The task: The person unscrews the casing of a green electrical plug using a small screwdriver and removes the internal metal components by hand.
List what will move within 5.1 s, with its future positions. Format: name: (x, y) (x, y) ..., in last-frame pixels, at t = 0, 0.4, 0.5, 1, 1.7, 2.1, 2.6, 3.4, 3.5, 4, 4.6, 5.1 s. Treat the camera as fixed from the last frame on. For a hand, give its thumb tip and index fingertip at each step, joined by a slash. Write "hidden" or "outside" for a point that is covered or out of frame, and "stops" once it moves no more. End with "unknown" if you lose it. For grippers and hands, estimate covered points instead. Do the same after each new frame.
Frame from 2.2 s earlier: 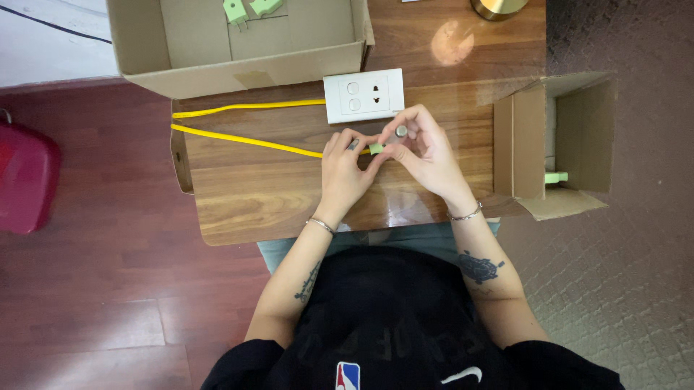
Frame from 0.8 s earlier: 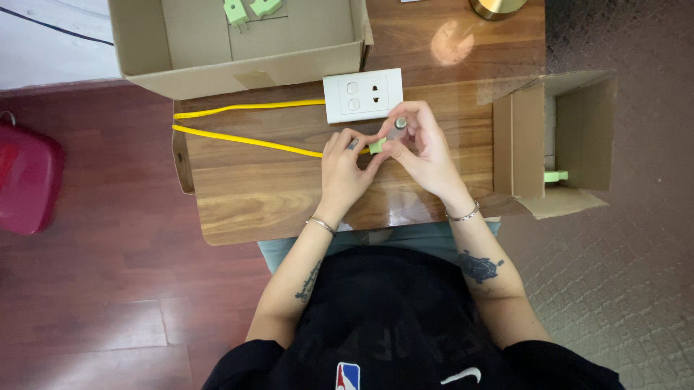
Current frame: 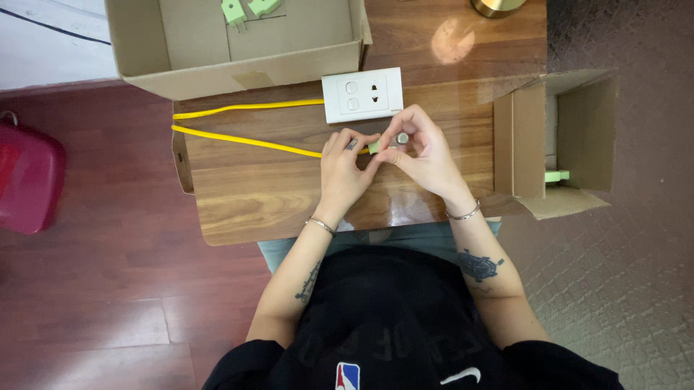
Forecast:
small clear-handled screwdriver: (398, 140) (391, 137) (389, 133) (390, 146) (397, 140) (395, 131) (396, 138) (408, 134) (418, 132) (456, 100) (440, 98) (441, 99)
right hand: (373, 156)/(385, 129) (379, 147)/(379, 135) (385, 139)/(374, 129) (373, 156)/(383, 139) (379, 148)/(387, 135) (392, 136)/(378, 125) (377, 147)/(385, 132) (398, 135)/(404, 125) (415, 133)/(424, 124) (457, 112)/(463, 113) (443, 116)/(446, 110) (408, 132)/(405, 128)

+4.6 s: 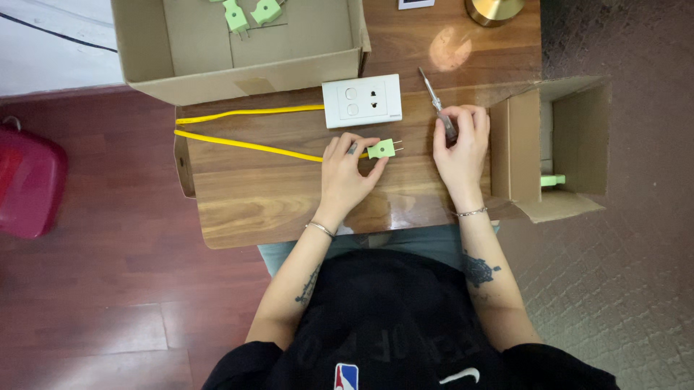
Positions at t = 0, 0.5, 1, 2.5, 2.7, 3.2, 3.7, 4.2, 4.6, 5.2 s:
green plug cover: (382, 149) (381, 149) (381, 149) (381, 160) (380, 159) (383, 157) (392, 140) (388, 143) (387, 144) (389, 135)
metal plug prong: (398, 142) (397, 141) (396, 141) hidden hidden hidden (395, 159) stops
metal plug prong: (398, 149) (398, 149) (398, 148) (398, 161) stops
left hand: (385, 160)/(377, 143) (381, 160)/(377, 142) (380, 161)/(376, 142) (363, 168)/(363, 165) stops
right hand: (440, 122)/(444, 115) (406, 137)/(403, 133) (406, 136)/(403, 132) (380, 168)/(384, 150) (380, 170)/(383, 149) (382, 167)/(385, 144) (393, 148)/(392, 132) (398, 144)/(389, 136) stops

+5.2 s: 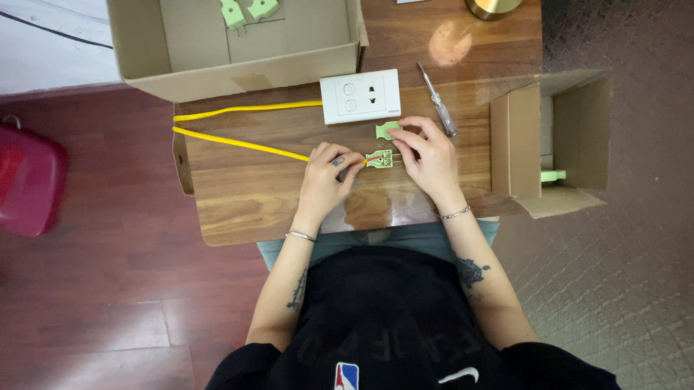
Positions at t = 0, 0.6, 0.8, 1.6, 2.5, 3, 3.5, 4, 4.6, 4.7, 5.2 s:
right hand: (397, 139)/(389, 133) (401, 138)/(393, 135) (402, 142)/(396, 139) (398, 152)/(397, 151) (410, 148)/(406, 144) (397, 163)/(397, 159) (397, 162)/(397, 161) (406, 154)/(407, 153) (396, 159)/(396, 149) (390, 163)/(391, 149) (387, 165)/(389, 150)

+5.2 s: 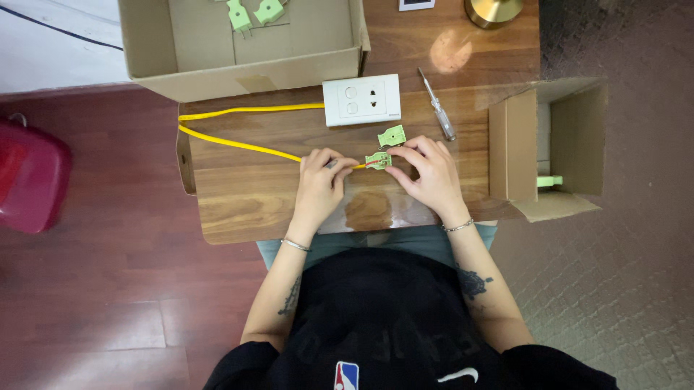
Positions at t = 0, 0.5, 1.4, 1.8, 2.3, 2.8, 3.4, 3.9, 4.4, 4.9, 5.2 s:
metal plug prong: hidden hidden hidden hidden (402, 154) (403, 153) (393, 163) stops
left hand: (350, 168)/(357, 167) (348, 150)/(352, 148) (345, 143)/(349, 138) (351, 152)/(352, 144) (379, 169)/(375, 153) stops
right hand: (387, 168)/(389, 153) (388, 167)/(390, 153) (388, 167)/(390, 152) (388, 167)/(390, 152) (400, 158)/(404, 155) (407, 157)/(407, 154) (397, 163)/(396, 161) (396, 164)/(396, 163) (393, 166)/(392, 164) (412, 148)/(411, 146) (412, 148)/(411, 148)

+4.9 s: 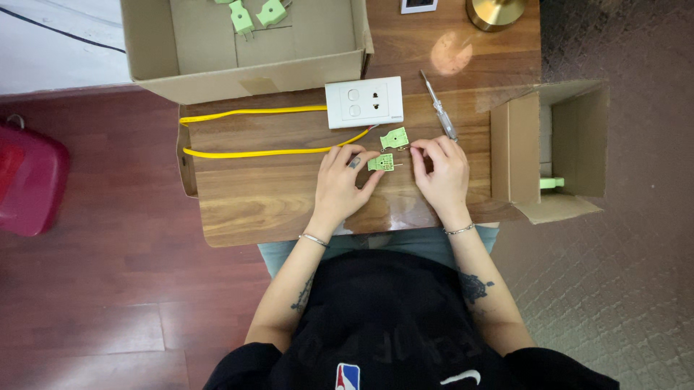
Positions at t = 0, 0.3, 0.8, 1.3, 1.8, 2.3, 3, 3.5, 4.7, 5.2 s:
green plug cover: (395, 139) (395, 139) (395, 139) (395, 139) (395, 139) (395, 139) (396, 138) (401, 139) (410, 138) (400, 146)
metal plug prong: (404, 148) (405, 149) (395, 160) (395, 160) (395, 160) (393, 159) (398, 159) (398, 159) (398, 159) hidden
right hand: (414, 150)/(413, 148) (413, 150)/(413, 150) (400, 156)/(405, 159) (400, 158)/(403, 159) (399, 158)/(403, 160) (395, 165)/(396, 161) (408, 148)/(405, 145) (404, 150)/(409, 150) (408, 147)/(419, 129) (399, 157)/(406, 137)

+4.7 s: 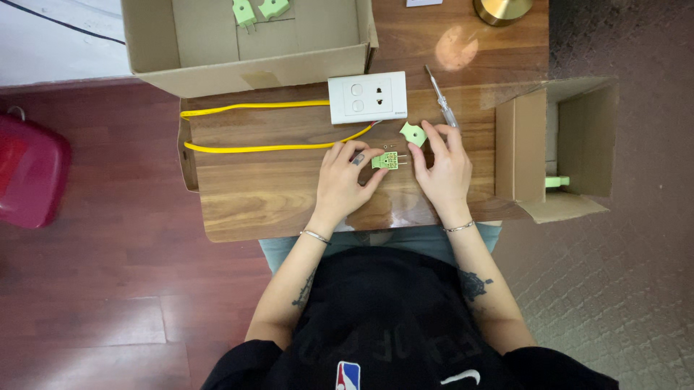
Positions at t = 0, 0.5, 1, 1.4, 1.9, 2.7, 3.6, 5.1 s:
green plug cover: (413, 134) (404, 143) (387, 160) (387, 161) (386, 164) (387, 162) (385, 162) (392, 160)
left hand: (383, 171)/(381, 154) (383, 172)/(382, 149) (382, 176)/(382, 145) (382, 175)/(383, 147) (383, 170)/(379, 160) (382, 172)/(379, 165) (363, 159)/(364, 149) (385, 166)/(386, 162)
right hand: (411, 144)/(423, 125) (402, 154)/(409, 133) (391, 168)/(392, 152) (390, 169)/(390, 153) (390, 170)/(390, 159) stops

